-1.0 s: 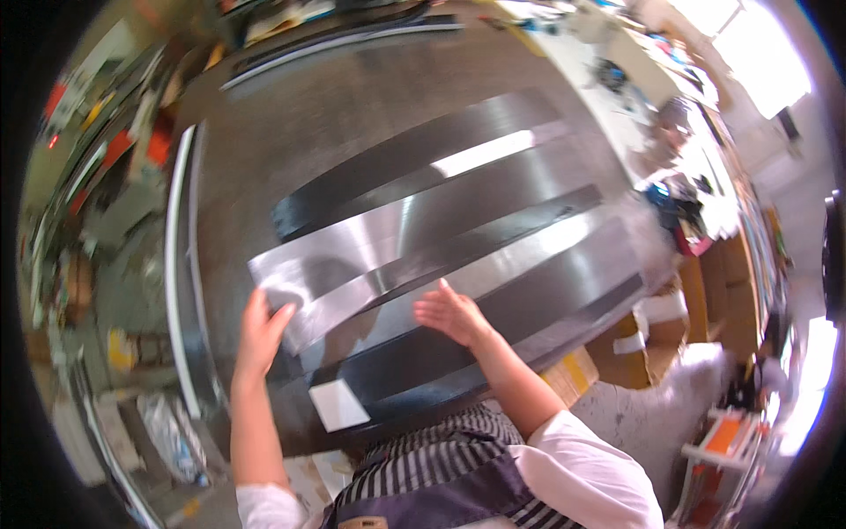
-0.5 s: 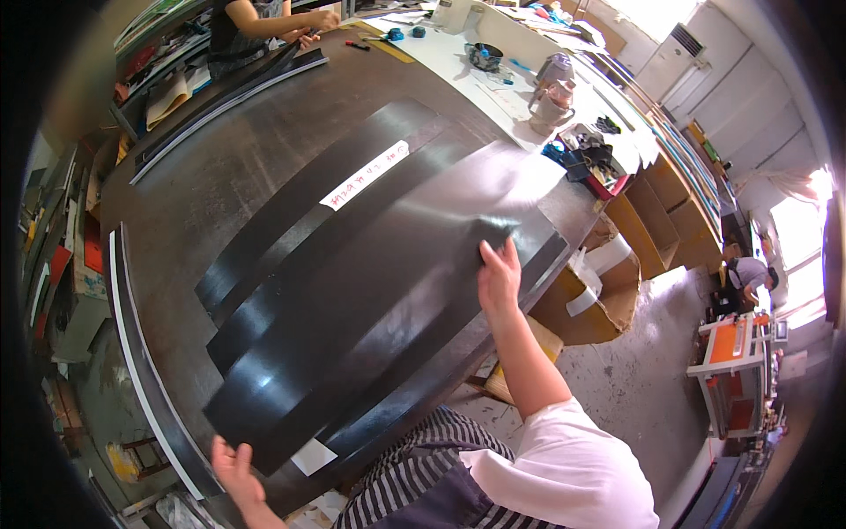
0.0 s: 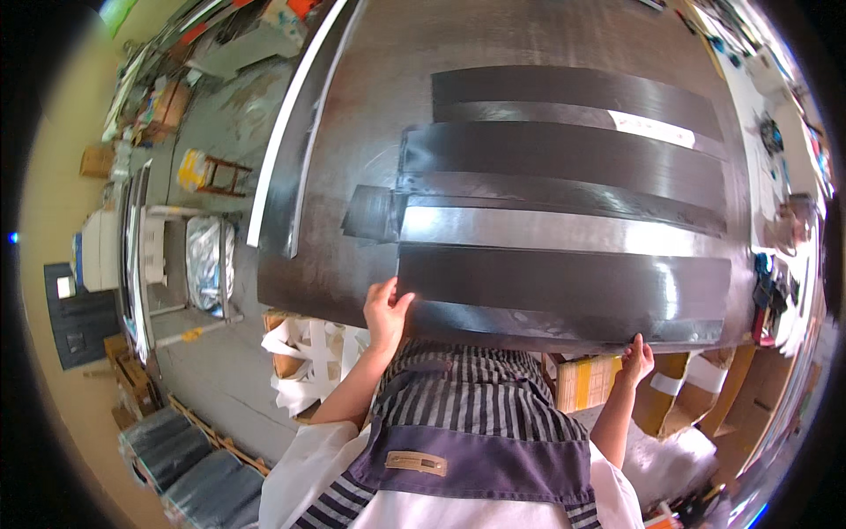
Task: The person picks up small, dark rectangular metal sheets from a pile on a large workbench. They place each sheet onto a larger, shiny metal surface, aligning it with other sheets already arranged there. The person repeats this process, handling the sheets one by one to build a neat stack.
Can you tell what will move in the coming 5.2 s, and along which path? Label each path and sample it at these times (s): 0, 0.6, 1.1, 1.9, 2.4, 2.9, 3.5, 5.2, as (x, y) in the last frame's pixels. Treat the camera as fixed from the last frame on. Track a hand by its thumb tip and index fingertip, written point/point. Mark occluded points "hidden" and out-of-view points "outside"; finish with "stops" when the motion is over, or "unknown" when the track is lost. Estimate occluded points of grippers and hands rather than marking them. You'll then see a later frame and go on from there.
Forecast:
small dark sheet with white back: (371, 212) (371, 212) (371, 212) (371, 213) (365, 222) (364, 224) (362, 219) (461, 347)
left hand: (409, 297)/(395, 280) (414, 293)/(400, 276) (415, 294)/(403, 275) (376, 229)/(352, 226) (368, 235)/(335, 215) (368, 237)/(330, 216) (370, 232)/(334, 208) (444, 334)/(443, 323)
right hand: (638, 334)/(636, 348) (643, 326)/(642, 340) (645, 325)/(644, 340) (564, 308)/(566, 304) (534, 310)/(537, 304) (527, 312)/(528, 306) (516, 310)/(516, 301) (467, 344)/(472, 316)

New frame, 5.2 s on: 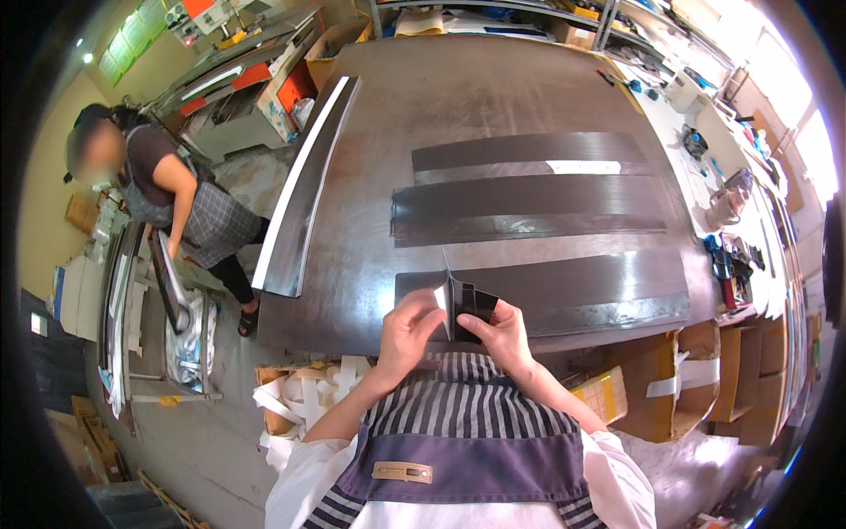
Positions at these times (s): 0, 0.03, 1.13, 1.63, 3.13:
small dark sheet with white back: (459, 304) (458, 304) (442, 331) (420, 313) (418, 313)
left hand: (442, 315)/(440, 308) (440, 316)/(437, 309) (415, 352)/(401, 338) (417, 342)/(386, 314) (426, 333)/(412, 319)
right hand: (462, 319)/(462, 297) (462, 319)/(462, 297) (454, 325)/(466, 328) (432, 309)/(433, 291) (436, 310)/(438, 287)

